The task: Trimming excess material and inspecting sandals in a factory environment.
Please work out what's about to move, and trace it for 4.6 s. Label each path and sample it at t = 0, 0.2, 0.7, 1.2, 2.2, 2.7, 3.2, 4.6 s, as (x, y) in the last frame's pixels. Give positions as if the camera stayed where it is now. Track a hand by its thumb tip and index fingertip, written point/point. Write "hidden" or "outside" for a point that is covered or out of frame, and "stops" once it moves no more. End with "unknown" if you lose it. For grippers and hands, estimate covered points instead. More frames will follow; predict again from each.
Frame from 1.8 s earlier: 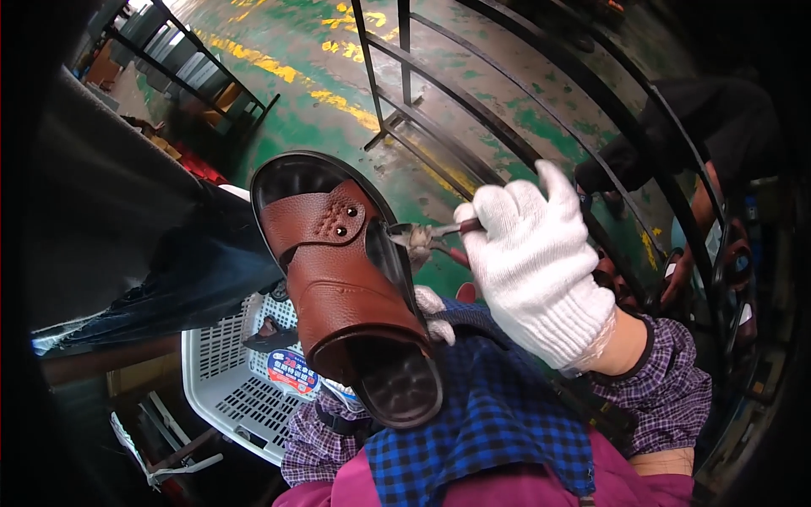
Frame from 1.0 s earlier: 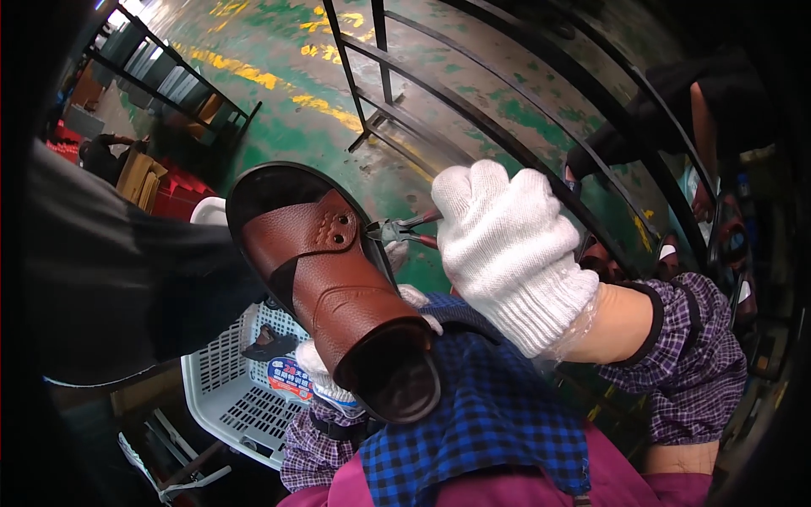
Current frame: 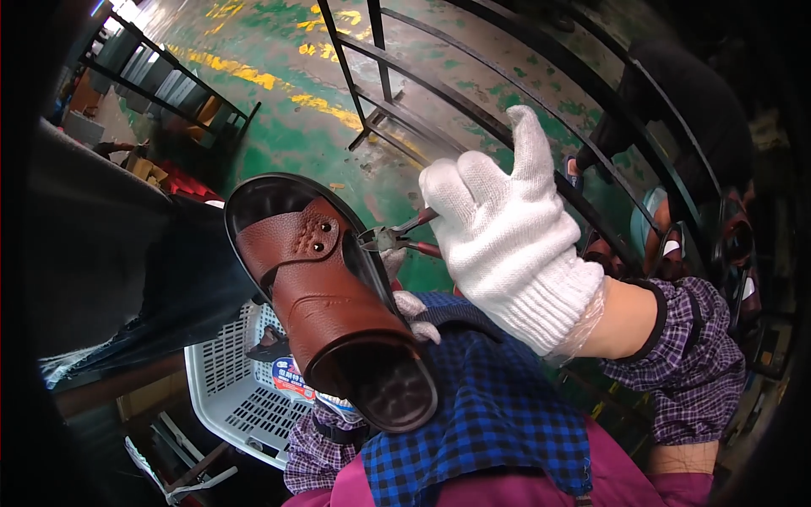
brown leather sandal with black sole: (327, 299) (327, 299) (331, 301) (327, 304) (323, 300) (414, 217) (426, 217) hidden
red-handled cutting pliers: (403, 237) (397, 230) (401, 241) (383, 255) (440, 257) hidden hidden hidden
left hand: (346, 316)/(402, 275) (314, 334)/(381, 271) (323, 301)/(384, 270) (329, 302)/(404, 260) (284, 326)/(356, 249) (429, 329)/(351, 225) (434, 324)/(361, 225) (321, 306)/(324, 293)
right hand: (453, 206)/(440, 184) (450, 198)/(435, 179) (453, 237)/(462, 215) (433, 305)/(464, 276) (453, 306)/(422, 254) (425, 305)/(397, 297) (446, 264)/(397, 274) unknown

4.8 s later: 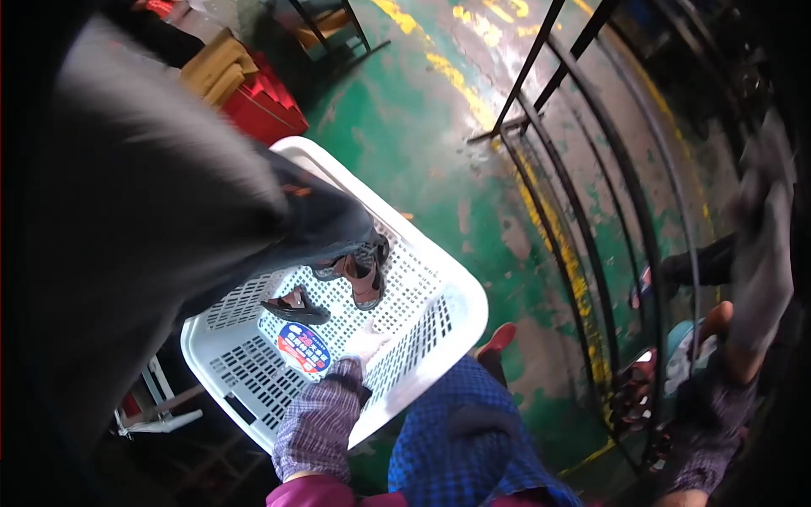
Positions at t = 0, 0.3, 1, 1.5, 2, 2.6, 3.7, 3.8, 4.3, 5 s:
red-handled cutting pliers: hidden (601, 331) (519, 406) (618, 456) (556, 506) (544, 491) hidden outside (549, 492) (551, 495)
brown leather sandal with black sole: (365, 276) (385, 259) (445, 455) outside (592, 494) (592, 487) (556, 492) (558, 495) (555, 472) (560, 488)
left hand: (394, 330)/(375, 315) (394, 277)/(380, 272) (433, 456)/(415, 433) outside/(583, 419) (512, 491)/(554, 450) (510, 488)/(554, 449) (515, 468)/(551, 412) (507, 463)/(544, 425) (502, 441)/(534, 408) (521, 467)/(545, 421)
right hand: (770, 211)/(768, 167) (576, 342)/(581, 317) (491, 449)/(504, 400) (555, 501)/(599, 436) outside outside/(554, 498) outside outside (574, 506)/(573, 493) (584, 506)/(591, 488)

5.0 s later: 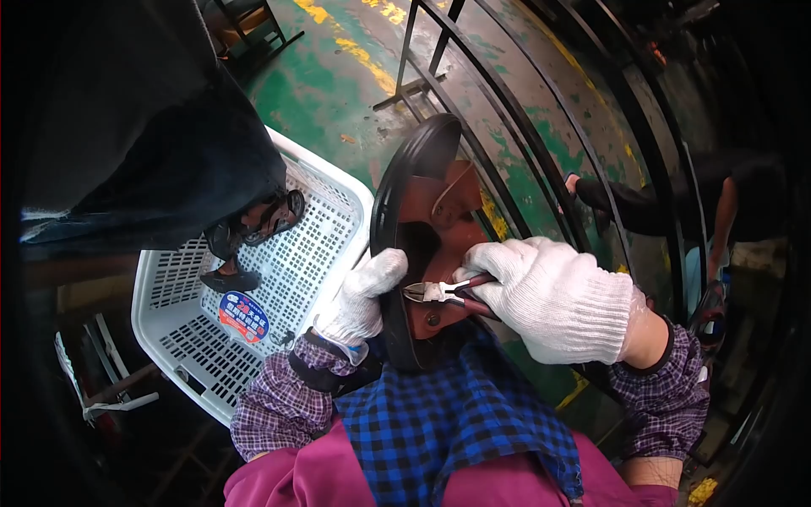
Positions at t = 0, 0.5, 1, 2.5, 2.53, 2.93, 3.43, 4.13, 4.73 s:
red-handled cutting pliers: (446, 293) (445, 324) (436, 322) (419, 295) (420, 295) (418, 293) (421, 293) (428, 301) (422, 335)
brown leather sandal with black sole: (428, 241) (429, 249) (420, 222) (412, 258) (413, 258) (409, 253) (415, 256) (420, 258) (411, 254)
left hand: (395, 258)/(409, 223) (394, 265)/(425, 220) (324, 251)/(377, 232) (360, 261)/(395, 231) (360, 260)/(395, 231) (339, 250)/(399, 224) (361, 255)/(405, 234) (388, 271)/(413, 226) (359, 243)/(394, 234)
right hand: (499, 304)/(490, 276) (477, 326)/(489, 306) (441, 321)/(438, 302) (458, 287)/(446, 251) (460, 287)/(446, 251) (461, 284)/(450, 255) (461, 285)/(449, 253) (476, 282)/(478, 271) (461, 328)/(465, 314)

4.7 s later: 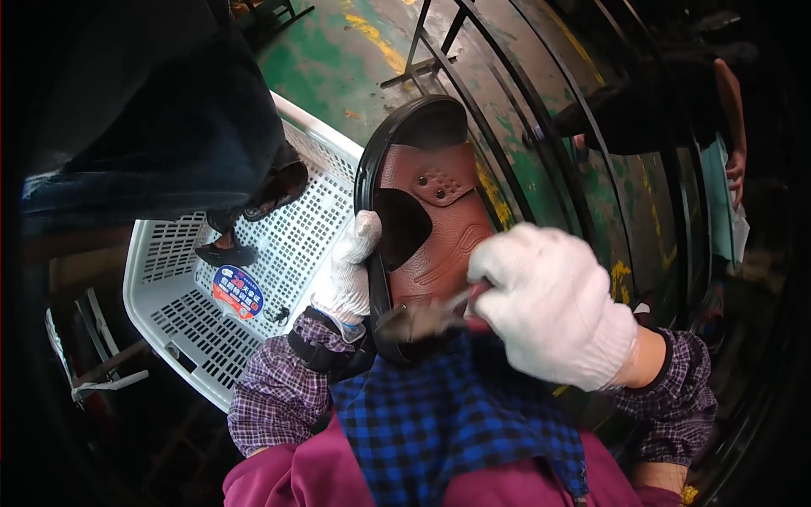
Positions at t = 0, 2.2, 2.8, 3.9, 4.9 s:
red-handled cutting pliers: (437, 316) (444, 278) (604, 198) hidden hidden
brown leather sandal with black sole: (424, 228) (441, 233) (409, 212) (481, 150) hidden
left hand: (369, 212)/(407, 207) (405, 256)/(445, 203) (336, 204)/(403, 179) (447, 271)/(457, 184) unknown
right hand: (480, 310)/(485, 295) (498, 253)/(494, 231) (551, 241)/(540, 199) (505, 231)/(508, 201) unknown

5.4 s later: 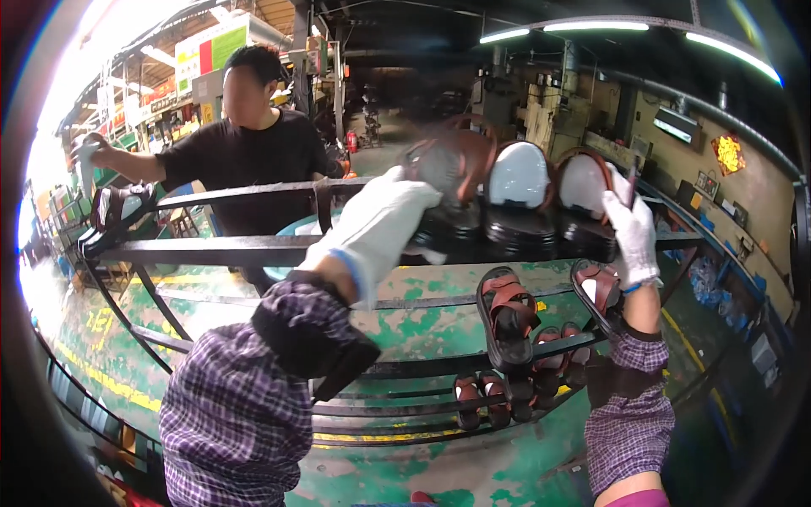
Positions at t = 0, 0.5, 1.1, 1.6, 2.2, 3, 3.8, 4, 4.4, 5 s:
red-handled cutting pliers: (631, 188) (446, 418) outside outside outside outside outside outside outside outside
brown leather sandal with black sole: (450, 188) (319, 161) hidden hidden hidden hidden hidden hidden hidden hidden
brown sandal with white insert: (520, 196) (496, 197) hidden hidden hidden hidden hidden hidden hidden hidden
brown sandal with white insert: (585, 203) (553, 205) hidden hidden hidden hidden hidden hidden hidden hidden
left hand: (407, 241)/(420, 196) (326, 229)/(320, 191) outside outside outside outside outside outside unknown
right hand: (604, 188)/(603, 166) (629, 269)/(625, 227) outside outside outside outside outside outside outside outside

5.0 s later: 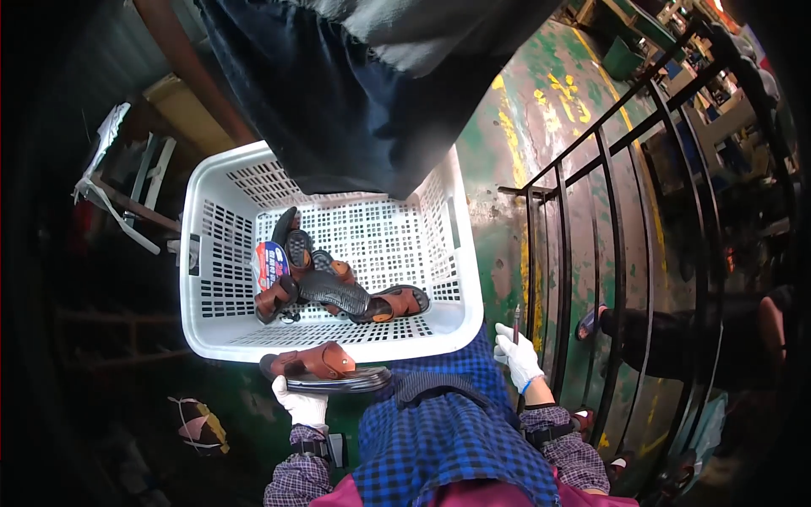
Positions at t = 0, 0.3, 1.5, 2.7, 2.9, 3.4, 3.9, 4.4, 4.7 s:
red-handled cutting pliers: (516, 326) (522, 312) hidden (586, 355) (578, 355) (579, 363) (639, 430) outside outside
brown leather sandal with black sole: (324, 369) (325, 377) (583, 347) (569, 301) (567, 307) (568, 314) (518, 338) (562, 428) (604, 449)
left hand: (275, 378)/(292, 356) (282, 388)/(296, 362) (551, 343)/(556, 300) (538, 357)/(555, 344) (536, 367)/(553, 345) (532, 371)/(552, 350) (489, 330)/(507, 334) (561, 422)/(562, 421) (616, 438)/(621, 428)
right hand: (500, 337)/(499, 326) (506, 320)/(506, 310) (570, 381)/(548, 385) (578, 402)/(595, 365) (578, 396)/(590, 364) (580, 399)/(596, 368) (598, 440)/(623, 403) (549, 501)/(575, 486) outside

